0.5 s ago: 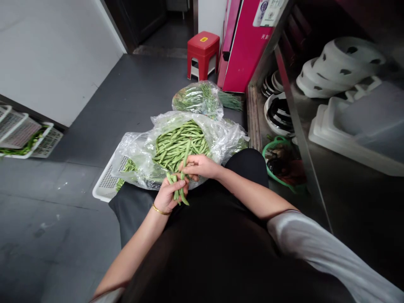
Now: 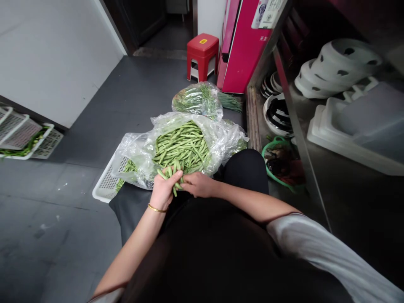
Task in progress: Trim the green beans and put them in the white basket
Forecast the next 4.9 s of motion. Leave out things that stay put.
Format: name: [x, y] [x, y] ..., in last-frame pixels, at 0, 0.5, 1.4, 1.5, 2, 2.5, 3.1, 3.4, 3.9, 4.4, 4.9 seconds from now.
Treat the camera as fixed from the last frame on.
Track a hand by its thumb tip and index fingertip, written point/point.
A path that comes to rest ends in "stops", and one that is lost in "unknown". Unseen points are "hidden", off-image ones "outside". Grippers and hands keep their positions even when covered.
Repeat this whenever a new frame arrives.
bunch of green bean pieces: [171, 178] [175, 189] [171, 178] [171, 178] [161, 179] [170, 180] [168, 180] [170, 181] stops
green bean: hidden hidden [180, 161] [175, 164] [153, 167] [176, 176] hidden hidden hidden hidden hidden
green bean: hidden hidden hidden hidden hidden hidden hidden hidden [182, 168] [165, 169] [166, 170]
left hand: [181, 172]/[177, 173] [191, 188]/[185, 187] [181, 169]/[181, 167] [181, 167]/[180, 167] [171, 168]/[168, 164] [181, 171]/[180, 173] [175, 175]/[175, 171] [180, 178]/[179, 167] [185, 173]/[182, 169] [185, 174]/[182, 170] [182, 174]/[177, 171]
right hand: [182, 184]/[189, 188] [193, 181]/[196, 179] [184, 161]/[191, 167] [181, 169]/[186, 173] [197, 152]/[202, 163] [178, 178]/[177, 180] [189, 174]/[188, 184] [194, 150]/[197, 148] [178, 166]/[189, 170] [190, 174]/[194, 181] [191, 179]/[195, 181]

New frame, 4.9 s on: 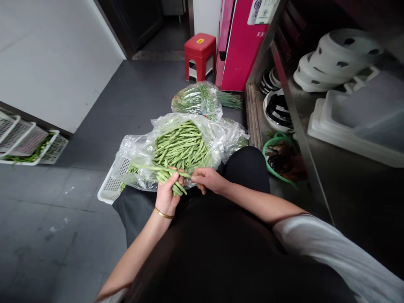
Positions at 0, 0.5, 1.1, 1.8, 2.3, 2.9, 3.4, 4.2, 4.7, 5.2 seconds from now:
bunch of green bean pieces: [171, 181] [174, 186] [172, 178] [167, 188] [78, 171] hidden hidden hidden hidden hidden
green bean: [165, 170] [176, 158] [181, 172] hidden hidden hidden hidden hidden hidden hidden
green bean: hidden hidden hidden hidden hidden [179, 169] [174, 169] [178, 174] [175, 186] [184, 183]
left hand: [180, 174]/[176, 171] [186, 182]/[182, 176] [182, 174]/[177, 169] [178, 194]/[176, 189] [97, 166]/[85, 168] [184, 167]/[189, 168] [183, 168]/[186, 166] [173, 185]/[179, 201] [175, 168]/[179, 175] [189, 188]/[188, 190]
right hand: [190, 178]/[195, 181] [185, 174]/[185, 167] [184, 190]/[193, 190] [180, 179]/[185, 180] [180, 149]/[186, 148] [199, 179]/[203, 183] [203, 160]/[204, 166] [186, 164]/[186, 169] [179, 176]/[183, 176] [192, 180]/[195, 183]

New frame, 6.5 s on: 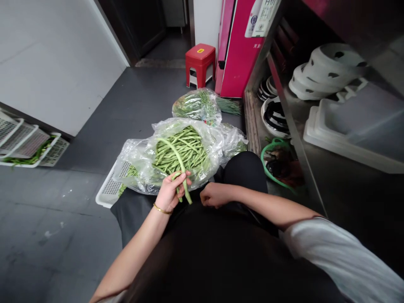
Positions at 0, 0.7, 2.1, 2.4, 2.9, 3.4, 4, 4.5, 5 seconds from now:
bunch of green bean pieces: [177, 188] [173, 188] [173, 208] [168, 191] [178, 188] [175, 192] [173, 199] [173, 190] [179, 192]
green bean: [180, 164] [189, 167] hidden hidden hidden hidden hidden hidden hidden
green bean: hidden hidden hidden hidden [175, 164] [178, 168] [190, 171] [183, 176] hidden
left hand: [188, 176]/[191, 175] [178, 173]/[179, 180] [178, 204]/[180, 205] [171, 187]/[172, 186] [185, 174]/[185, 175] [182, 183]/[183, 182] [180, 200]/[177, 199] [185, 189]/[180, 186] [186, 188]/[184, 183]
right hand: [204, 204]/[204, 206] [185, 176]/[189, 177] [189, 199]/[199, 208] [196, 154]/[200, 153] [190, 187]/[196, 186] [187, 169]/[187, 171] [194, 190]/[200, 190] [185, 184]/[190, 178] [179, 160]/[182, 165]

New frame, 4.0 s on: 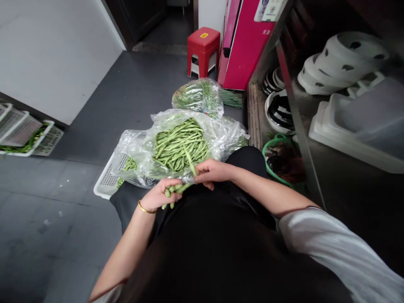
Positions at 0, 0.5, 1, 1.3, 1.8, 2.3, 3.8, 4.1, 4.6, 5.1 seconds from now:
bunch of green bean pieces: [173, 193] [173, 184] [179, 186] [174, 185] [180, 177] [182, 187] [171, 183] [175, 182] [181, 190] [174, 192]
green bean: [191, 164] [184, 170] hidden hidden hidden hidden hidden hidden hidden hidden
green bean: hidden hidden hidden hidden [175, 159] [193, 162] hidden hidden hidden hidden
green bean: hidden hidden hidden hidden hidden hidden hidden [186, 143] [183, 167] hidden
left hand: [180, 195]/[177, 193] [185, 183]/[180, 179] [187, 182]/[184, 177] [181, 180]/[181, 176] [188, 165]/[187, 164] [193, 181]/[191, 181] [175, 178]/[174, 174] [181, 174]/[182, 170] [188, 183]/[189, 178] [184, 184]/[183, 181]
right hand: [195, 185]/[201, 185] [186, 178]/[190, 172] [179, 152]/[181, 158] [168, 149]/[169, 148] [197, 181]/[197, 181] [188, 175]/[188, 173] [185, 139]/[186, 139] [190, 141]/[192, 142] [197, 177]/[196, 173] [188, 167]/[193, 165]

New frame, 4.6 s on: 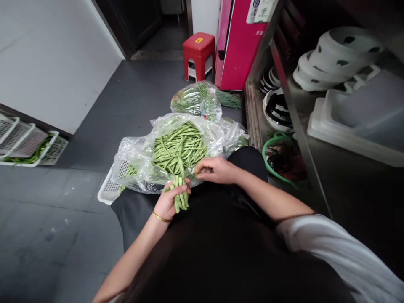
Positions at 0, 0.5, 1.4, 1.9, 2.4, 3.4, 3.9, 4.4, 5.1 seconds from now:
bunch of green bean pieces: [180, 194] [173, 196] [144, 189] hidden hidden hidden hidden hidden hidden
bunch of green bean pieces: hidden hidden hidden hidden hidden hidden hidden [173, 185] [168, 178]
green bean: hidden hidden hidden [180, 157] [169, 169] [175, 187] [180, 177] hidden hidden
left hand: [187, 186]/[188, 181] [182, 188]/[182, 185] [154, 186]/[149, 179] [100, 165]/[95, 166] [185, 171]/[187, 170] [180, 177]/[176, 187] [188, 179]/[185, 184] [176, 178]/[176, 179] [178, 167]/[179, 169]
right hand: [196, 180]/[194, 176] [187, 170]/[192, 168] [190, 161]/[192, 170] [183, 163]/[190, 168] [195, 179]/[201, 182] [178, 182]/[179, 179] [191, 177]/[195, 177] [189, 156]/[191, 160] [187, 177]/[192, 178]

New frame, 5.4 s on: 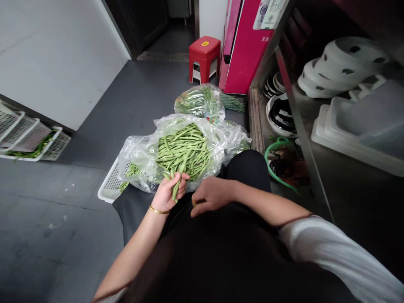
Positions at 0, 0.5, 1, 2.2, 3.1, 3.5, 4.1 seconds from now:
bunch of green bean pieces: [172, 182] [171, 182] [178, 183] [180, 188] [169, 183] [180, 188] [178, 189]
green bean: [181, 173] [188, 176] [189, 179] hidden hidden hidden hidden
green bean: hidden hidden hidden [187, 171] [196, 220] [189, 172] hidden
left hand: [181, 174]/[187, 178] [181, 171]/[180, 177] [190, 185]/[188, 188] [191, 174]/[191, 176] [177, 171]/[178, 180] [194, 185]/[189, 182] [190, 194]/[187, 191]
right hand: [189, 210]/[199, 204] [182, 178]/[186, 183] [194, 174]/[202, 178] [198, 193]/[197, 191] [183, 206]/[185, 197] [192, 174]/[196, 174] [193, 188]/[198, 185]

